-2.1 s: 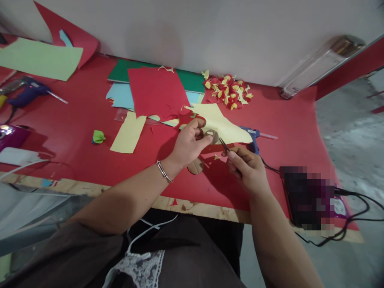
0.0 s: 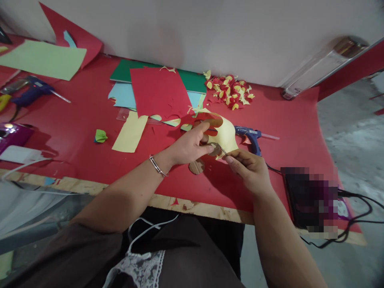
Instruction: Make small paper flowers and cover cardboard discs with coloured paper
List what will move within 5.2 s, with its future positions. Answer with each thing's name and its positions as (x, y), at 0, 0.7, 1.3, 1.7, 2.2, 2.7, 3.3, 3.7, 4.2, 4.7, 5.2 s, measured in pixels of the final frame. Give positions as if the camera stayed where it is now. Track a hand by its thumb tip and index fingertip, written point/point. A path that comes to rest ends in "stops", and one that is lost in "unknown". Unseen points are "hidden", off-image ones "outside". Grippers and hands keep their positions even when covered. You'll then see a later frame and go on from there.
large yellow paper sheet with scalloped edge: (223, 132) (222, 119) (221, 108) (228, 112) (230, 120) (234, 125) (235, 123) (235, 122) (235, 124) (231, 123) (231, 122)
small thread snips: (227, 155) (235, 152) (231, 136) (231, 135) (226, 143) stops
small cardboard disc: (215, 150) (215, 145) (215, 141) (216, 136) (213, 132) (215, 135) stops
right hand: (225, 157)/(223, 162) (231, 156)/(231, 157) (220, 141)/(230, 138) (223, 140)/(230, 136) (224, 144)/(221, 147) (228, 143)/(224, 148) stops

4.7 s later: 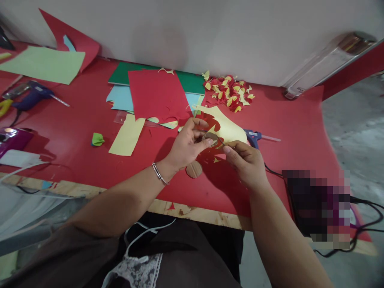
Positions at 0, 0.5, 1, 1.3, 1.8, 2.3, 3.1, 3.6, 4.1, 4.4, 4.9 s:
large yellow paper sheet with scalloped edge: (227, 126) (227, 125) (226, 126) (224, 125) (224, 125) (224, 127) (218, 125) stops
small cardboard disc: (212, 139) (212, 139) (213, 141) (212, 141) (211, 144) (206, 146) (208, 140) (210, 142) (193, 136) (186, 145) (184, 148)
left hand: (215, 142)/(205, 128) (216, 143)/(206, 128) (218, 145)/(211, 129) (214, 145)/(213, 129) (212, 148)/(213, 128) (210, 151)/(213, 126) (212, 139)/(204, 124) (216, 141)/(206, 130) (199, 134)/(195, 130) (190, 142)/(188, 144) (187, 150)/(186, 144)

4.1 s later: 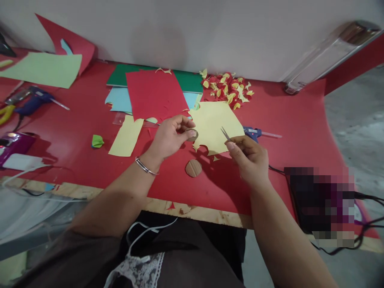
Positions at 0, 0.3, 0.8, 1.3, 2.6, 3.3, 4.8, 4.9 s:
small thread snips: (229, 138) (229, 141) (228, 141) (227, 141) (225, 157) (229, 158) stops
small cardboard disc: (192, 135) (185, 144) (183, 147) hidden (166, 142) stops
red paper circle: hidden hidden hidden hidden hidden (215, 172) (220, 160) (221, 161)
left hand: (198, 133)/(193, 129) (189, 141)/(187, 143) (187, 150)/(185, 143) (185, 153)/(185, 149) (217, 178)/(216, 168) (210, 170)/(214, 172) (227, 166)/(232, 151) (225, 165)/(232, 152)
right hand: (227, 143)/(227, 148) (225, 143)/(228, 148) (223, 144)/(227, 147) (222, 146)/(226, 146) (225, 156)/(228, 154) (222, 178)/(218, 172) (227, 165)/(228, 168) (226, 164)/(229, 169)

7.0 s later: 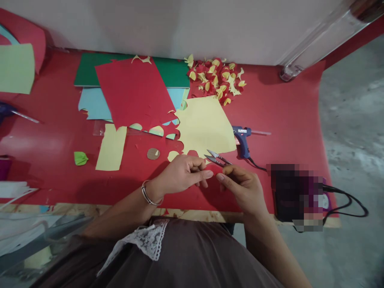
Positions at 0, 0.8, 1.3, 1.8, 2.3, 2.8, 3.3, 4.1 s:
red paper circle: (214, 171) (213, 167) (209, 164) (215, 169) (213, 169) (213, 172) (211, 173) (215, 165)
left hand: (215, 173)/(201, 181) (214, 168)/(202, 164) (215, 169)/(211, 164) (217, 174)/(215, 170) (213, 175)/(213, 174) (214, 178)/(211, 178) (213, 178)/(209, 180) (218, 167)/(214, 171)
right hand: (216, 174)/(220, 182) (220, 171)/(217, 171) (215, 173)/(208, 171) (217, 170)/(217, 173) (215, 172)/(216, 172) (214, 173)/(217, 175) (213, 173)/(216, 176) (217, 169)/(217, 172)

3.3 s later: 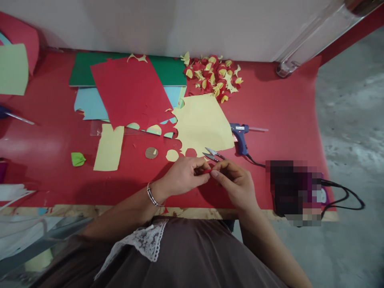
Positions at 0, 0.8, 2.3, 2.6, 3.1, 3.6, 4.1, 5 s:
yellow paper circle: (172, 155) (172, 155) (172, 155) (172, 155) (172, 155) (173, 160) (174, 158) (190, 154)
red paper circle: (210, 170) (213, 162) (210, 168) (213, 171) (204, 174) (204, 174) (204, 174) hidden
left hand: (211, 175)/(207, 177) (216, 164)/(212, 169) (218, 175)/(205, 177) (218, 179)/(208, 185) (170, 151)/(173, 150) (169, 154)/(172, 154) (170, 151)/(172, 154) (193, 151)/(186, 138)
right hand: (212, 171)/(214, 174) (215, 166)/(216, 169) (214, 163)/(215, 169) (215, 166)/(217, 174) (210, 170)/(211, 176) (210, 171)/(209, 174) (212, 172)/(210, 175) (201, 156)/(193, 155)

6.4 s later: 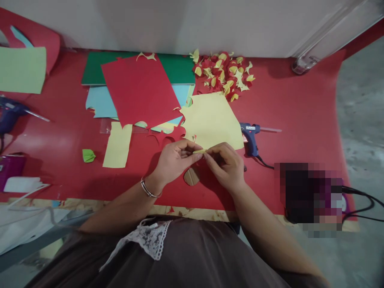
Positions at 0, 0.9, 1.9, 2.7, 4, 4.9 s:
left hand: (206, 156)/(201, 152) (205, 155)/(199, 150) (207, 155)/(200, 150) (203, 161)/(198, 160) (210, 160)/(203, 158) (202, 156)/(202, 157)

